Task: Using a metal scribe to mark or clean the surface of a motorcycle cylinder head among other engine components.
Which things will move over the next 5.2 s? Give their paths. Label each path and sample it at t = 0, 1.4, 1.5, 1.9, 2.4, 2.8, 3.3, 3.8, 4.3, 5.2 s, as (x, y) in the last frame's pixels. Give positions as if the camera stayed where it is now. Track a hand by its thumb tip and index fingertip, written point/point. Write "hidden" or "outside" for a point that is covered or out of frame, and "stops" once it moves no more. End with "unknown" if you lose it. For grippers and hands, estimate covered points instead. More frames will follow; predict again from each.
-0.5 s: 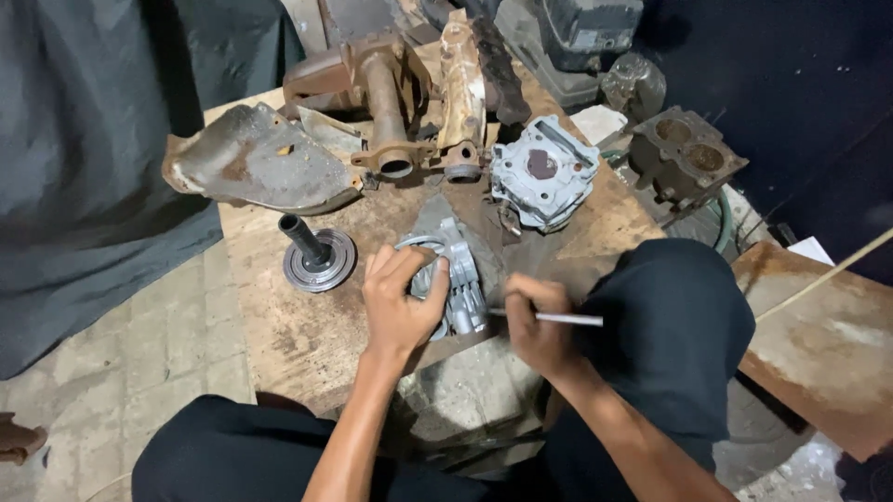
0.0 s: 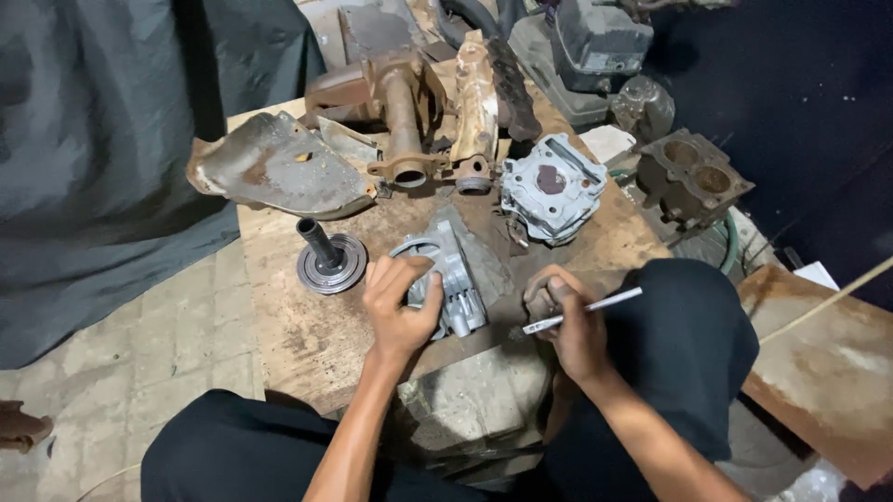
silver finned cylinder head with valves: (444, 279) (444, 249) (442, 248) (424, 256) (393, 252) (384, 285) (392, 304) (405, 281) (420, 270) (411, 273)
thin metal scribe: (582, 310) (535, 281) (533, 283) (539, 291) (567, 285) (570, 282) (573, 282) (577, 280) (552, 292) (505, 306)
left hand: (438, 266)/(435, 280) (426, 219)/(434, 239) (403, 217)/(427, 231) (376, 236)/(406, 240) (307, 239)/(348, 246) (263, 241)/(299, 247) (282, 251)/(326, 275) (354, 228)/(383, 270) (385, 230)/(395, 274) (380, 240)/(391, 261)
right hand: (556, 278)/(531, 302) (510, 263)/(499, 277) (507, 267)/(495, 280) (514, 277)/(499, 285) (536, 268)/(518, 273) (540, 266)/(522, 272) (541, 268)/(523, 274) (543, 264)/(525, 268) (523, 278)/(508, 291) (477, 299)/(469, 313)

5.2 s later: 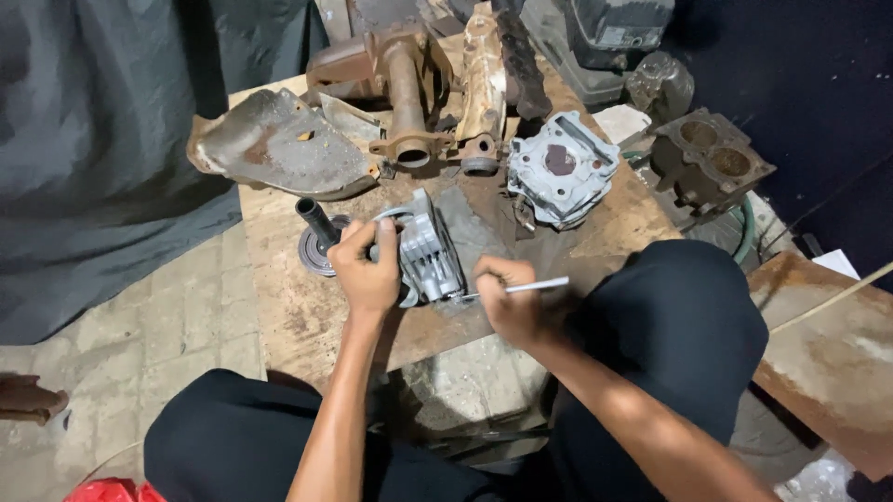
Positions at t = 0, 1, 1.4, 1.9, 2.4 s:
silver finned cylinder head with valves: (419, 254) (423, 250) (451, 231) (455, 239) (412, 213)
thin metal scribe: (513, 289) (511, 288) (576, 270) (576, 272) (469, 316)
left hand: (388, 220)/(398, 242) (389, 222)/(400, 248) (407, 198)/(422, 229) (419, 203)/(432, 232) (328, 189)/(372, 199)
right hand: (486, 281)/(477, 295) (484, 275)/(474, 290) (547, 241)/(539, 249) (544, 255)/(531, 271) (450, 314)/(449, 307)

